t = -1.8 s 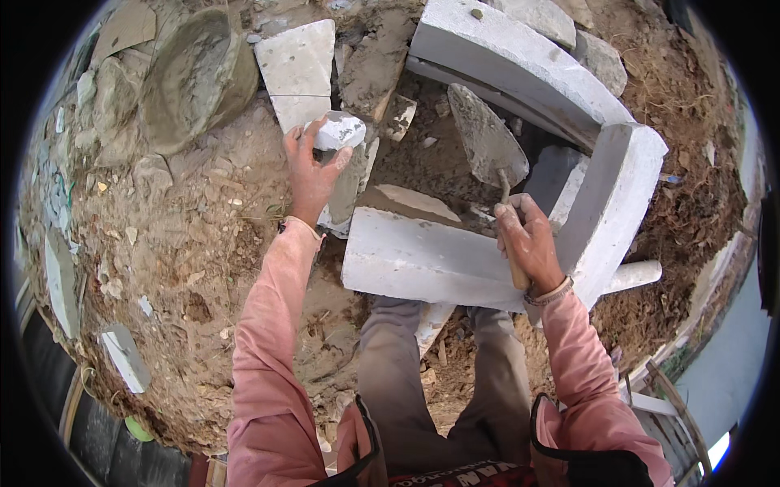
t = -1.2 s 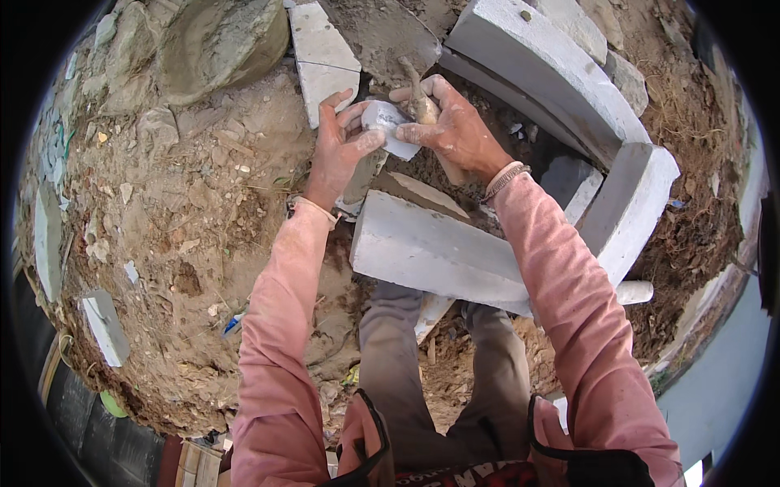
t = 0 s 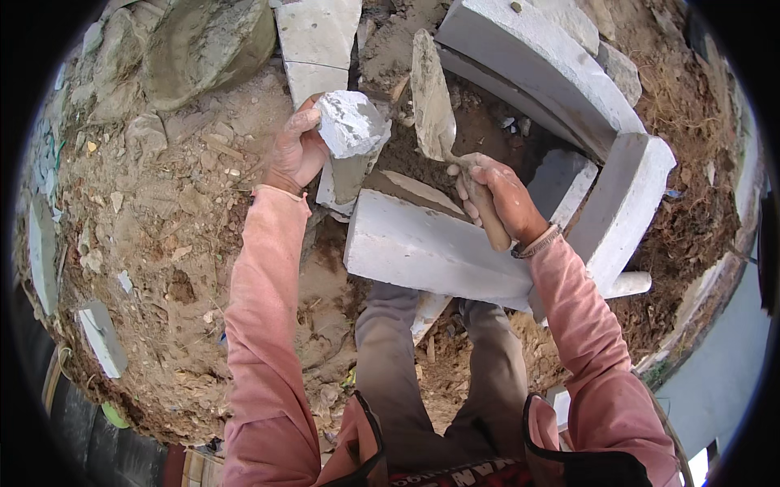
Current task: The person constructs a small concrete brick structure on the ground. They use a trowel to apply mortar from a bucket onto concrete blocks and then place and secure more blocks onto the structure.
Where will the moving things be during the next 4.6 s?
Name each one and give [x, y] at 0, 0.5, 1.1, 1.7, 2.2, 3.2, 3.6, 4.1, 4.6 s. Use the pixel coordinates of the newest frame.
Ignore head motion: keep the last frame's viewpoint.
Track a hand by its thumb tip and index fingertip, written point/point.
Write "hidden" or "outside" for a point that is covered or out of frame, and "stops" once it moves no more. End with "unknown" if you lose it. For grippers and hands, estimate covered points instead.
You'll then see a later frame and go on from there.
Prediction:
steel trowel with wooden handle: [444, 144] [489, 183] [511, 192] [195, 21] [202, 38] [374, 116] [376, 153] [305, 34] [215, 49]
small white block fragment: [351, 124] [353, 142] [357, 126] [214, 116] [207, 116] [186, 193] [201, 181] [235, 249] [264, 284]
left hand: [314, 109]/[337, 90] [318, 135]/[326, 110] [326, 127]/[324, 115] [227, 109]/[198, 118] [232, 96]/[214, 104] [212, 164]/[245, 113] [215, 176]/[241, 131] [238, 257]/[241, 231] [261, 294]/[265, 270]
right hand: [474, 168]/[453, 175] [529, 232]/[522, 212] [527, 261]/[539, 224] [225, 5]/[229, 2] [214, 16]/[233, 3] [474, 188]/[449, 136] [448, 252]/[438, 203] [330, 83]/[340, 76] [343, 165]/[322, 142]

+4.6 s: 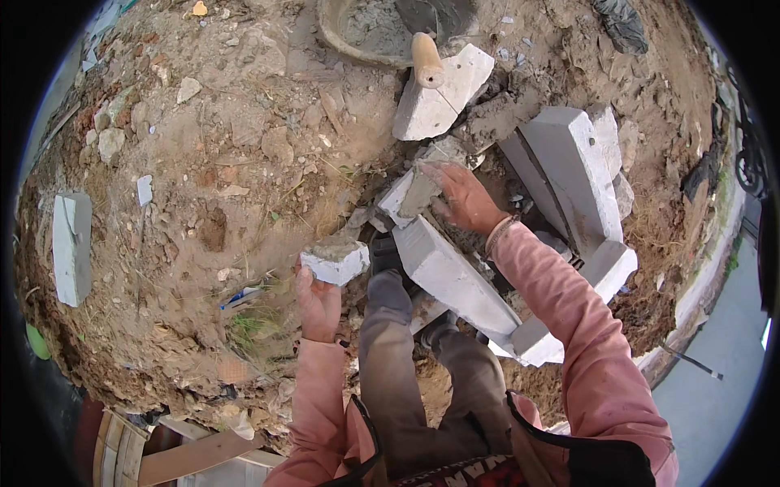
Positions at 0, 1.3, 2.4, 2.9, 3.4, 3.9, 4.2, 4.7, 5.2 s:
steel trowel with wooden handle: [424, 37] [424, 37] [424, 37] [424, 37] [424, 37] [421, 12] [506, 20] [487, 196] [462, 210]
small white block fragment: [335, 262] [414, 171] [443, 164] [445, 157] [453, 150] stops
left hand: [303, 270]/[307, 247] [411, 170]/[382, 143] [455, 160]/[440, 124] [452, 163]/[439, 128] [457, 165]/[445, 125] [324, 60]/[319, 63] [354, 27]/[339, 33] [378, 216]/[358, 208] [372, 209]/[375, 213]
right hand: [433, 189]/[424, 162] [484, 212]/[489, 178] [509, 297]/[515, 279] [504, 291]/[510, 272] [509, 228]/[509, 215] [421, 46]/[424, 48] [564, 95]/[545, 57] [511, 244]/[512, 222] [498, 251]/[494, 219]

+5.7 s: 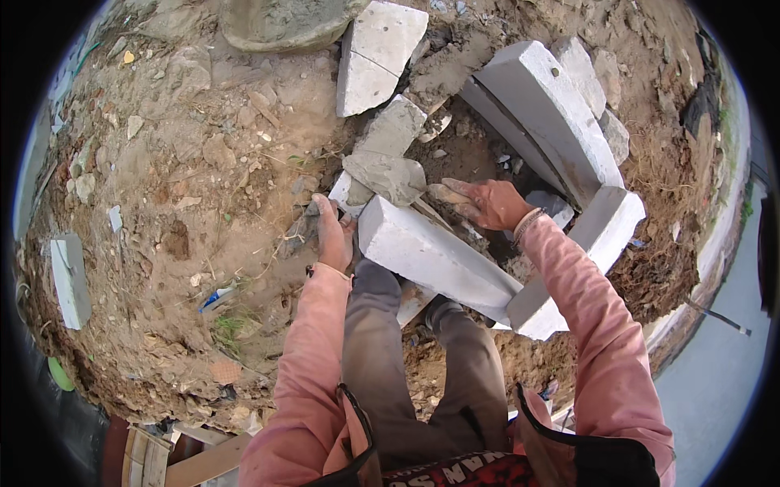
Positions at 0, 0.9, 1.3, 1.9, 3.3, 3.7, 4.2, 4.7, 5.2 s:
steel trowel with wooden handle: [408, 183] outside [317, 15] [398, 3] [404, 180] [466, 135] [441, 151] [448, 172] [463, 163]
left hand: [314, 195]/[330, 196] [247, 46]/[235, 48] [273, 49]/[247, 47] [264, 101]/[254, 90] [359, 214]/[355, 192] [359, 216]/[353, 193] [354, 218]/[348, 200] [354, 220]/[347, 199] [337, 216]/[328, 206]
right hand: [462, 209]/[446, 181] outside [358, 17]/[365, 12] [512, 8]/[493, 5] [461, 191]/[448, 168] [501, 178]/[500, 154] [461, 218]/[466, 193] [487, 207]/[480, 197] [495, 206]/[492, 191]

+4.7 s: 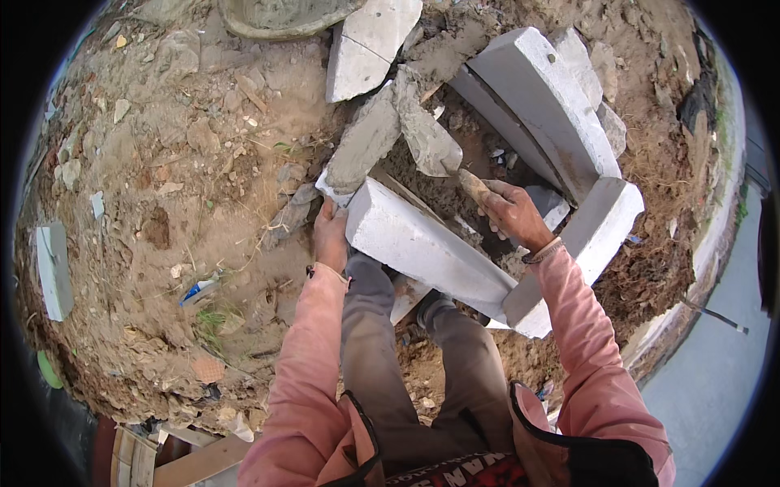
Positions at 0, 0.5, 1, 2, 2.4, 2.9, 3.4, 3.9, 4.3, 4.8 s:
steel trowel with wooden handle: [445, 158] [460, 150] [471, 60] [346, 8] [462, 60] [453, 85] [472, 57] [457, 117] [480, 107] [475, 94]
round mortar bucket: [288, 13] [288, 13] outside outside stops
left hand: [346, 209]/[340, 188] [328, 205]/[320, 195] [267, 10]/[251, 17] [296, 40]/[267, 35] [234, 0]/[207, 14] outside/[211, 11] stops
right hand: [486, 195]/[478, 186] [494, 195]/[491, 180] [495, 137]/[500, 111] [438, 6]/[418, 13] [483, 129]/[471, 109] [473, 134]/[458, 132] [486, 90]/[474, 99] [479, 171]/[489, 155] [475, 166]/[490, 150] [474, 157]/[490, 143]

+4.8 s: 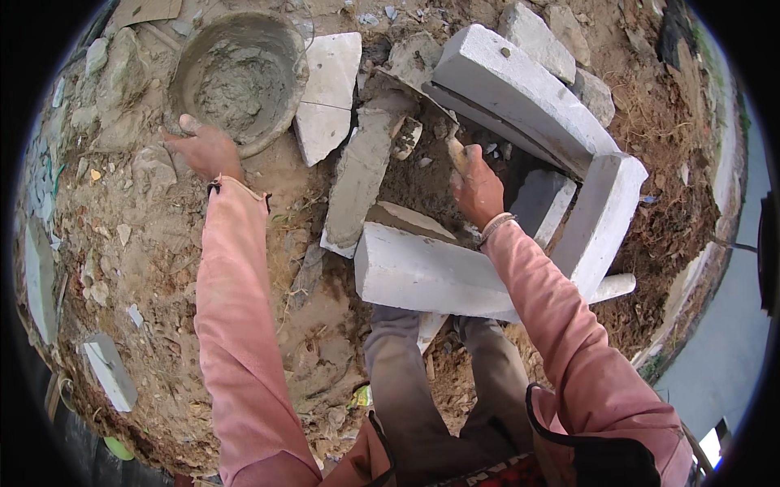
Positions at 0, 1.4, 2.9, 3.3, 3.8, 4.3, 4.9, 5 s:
steel trowel with wooden handle: [441, 114] [440, 138] [464, 106] [441, 127] [425, 154] [431, 148] [425, 184] [409, 163]
right hand: [459, 178]/[470, 161] [474, 176]/[478, 171] [468, 170]/[478, 139] [437, 184]/[452, 162] [444, 220]/[453, 192] [450, 200]/[455, 175] [474, 220]/[460, 202] [469, 212]/[448, 192]

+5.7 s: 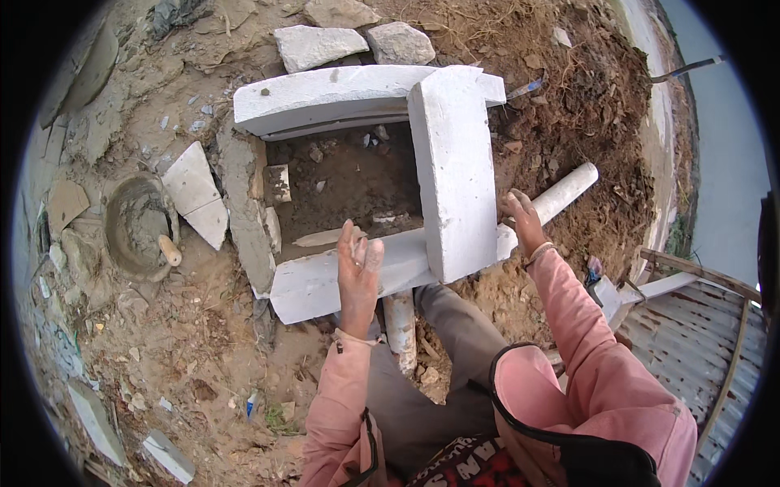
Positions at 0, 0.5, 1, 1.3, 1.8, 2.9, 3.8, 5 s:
long white concrete block with chipped end: [455, 170] [455, 173] [468, 194] [237, 228] [209, 221] [232, 203] [229, 204] [227, 247]
left hand: [368, 243]/[337, 223] [440, 173]/[417, 165] [449, 196]/[397, 179] [246, 256]/[191, 245] [223, 224]/[180, 230] [248, 211]/[197, 213] [254, 216]/[203, 198] [252, 212]/[212, 195]
right hand: [506, 194]/[505, 190] [530, 231]/[520, 226] [536, 315]/[531, 310] [533, 349]/[528, 344] [540, 349]/[534, 346] [523, 361]/[518, 355] [519, 318]/[512, 312] [159, 179]/[142, 145]

